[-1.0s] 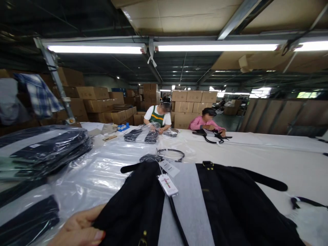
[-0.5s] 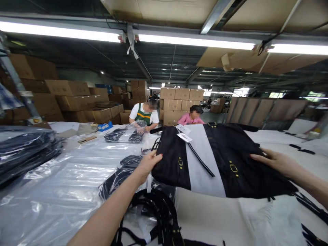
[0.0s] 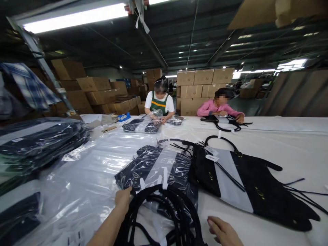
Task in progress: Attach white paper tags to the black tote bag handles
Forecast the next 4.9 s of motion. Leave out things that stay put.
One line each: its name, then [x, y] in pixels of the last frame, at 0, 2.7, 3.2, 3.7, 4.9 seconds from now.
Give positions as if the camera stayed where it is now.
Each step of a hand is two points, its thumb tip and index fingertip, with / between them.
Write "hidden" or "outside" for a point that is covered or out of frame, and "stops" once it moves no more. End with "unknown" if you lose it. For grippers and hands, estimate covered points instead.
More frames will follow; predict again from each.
right hand: [209, 217]/[206, 220] outside unknown

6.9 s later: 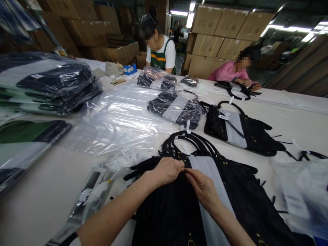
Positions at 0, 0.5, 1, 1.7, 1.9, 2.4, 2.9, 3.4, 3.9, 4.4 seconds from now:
left hand: [183, 168]/[180, 173] [174, 162]/[178, 157] [176, 156]/[179, 158] [178, 159]/[179, 163] [180, 161]/[182, 164] [187, 166]/[190, 168] [187, 167]/[190, 171] [187, 165]/[189, 171] [185, 164]/[186, 163] [184, 165]/[188, 169]
right hand: [189, 175]/[183, 171] [203, 161]/[201, 167] [189, 163]/[186, 161] [194, 181]/[188, 172] [193, 179]/[188, 173] [192, 170]/[188, 172] [192, 163]/[190, 165] stops

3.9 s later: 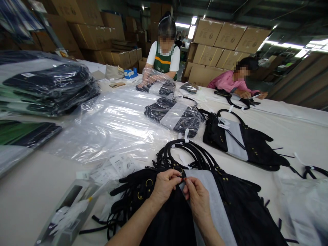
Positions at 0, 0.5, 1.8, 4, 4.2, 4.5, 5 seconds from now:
left hand: [181, 179]/[182, 178] [180, 180]/[184, 185] [178, 181]/[179, 190] unknown
right hand: [186, 177]/[184, 182] [187, 177]/[185, 181] [181, 176]/[182, 183] outside/[290, 238] outside/[289, 242] outside/[284, 237] outside

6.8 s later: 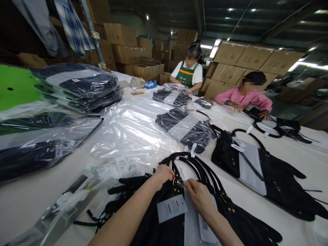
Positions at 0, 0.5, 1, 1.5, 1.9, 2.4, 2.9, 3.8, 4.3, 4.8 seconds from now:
glossy white tag with red logo: [207, 229] [206, 226] [205, 224] [201, 215] [199, 209] [191, 208] stops
right hand: [185, 181]/[187, 192] [182, 186]/[183, 193] [184, 184]/[185, 190] [182, 182]/[185, 185] [186, 182]/[186, 188] [183, 181]/[180, 184] [172, 178]/[168, 183] stops

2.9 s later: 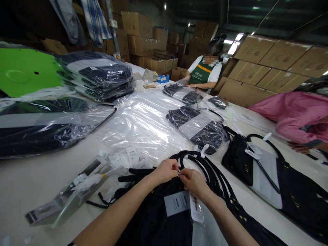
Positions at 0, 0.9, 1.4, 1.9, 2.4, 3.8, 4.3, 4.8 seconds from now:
glossy white tag with red logo: [196, 208] [196, 208] [196, 207] [197, 207] [198, 207] [198, 207] [197, 207] [200, 201]
left hand: [174, 173]/[178, 172] [178, 176]/[180, 176] [174, 178]/[178, 179] [174, 176]/[178, 177] [174, 177]/[178, 178] [175, 178]/[180, 177] [178, 182]/[181, 182] [178, 180]/[181, 182]
right hand: [181, 175]/[177, 180] [184, 178]/[180, 181] [185, 178]/[180, 180] [182, 177]/[179, 180] [184, 178]/[180, 181] [185, 179]/[181, 182] [184, 177]/[182, 181] [185, 168]/[184, 180]

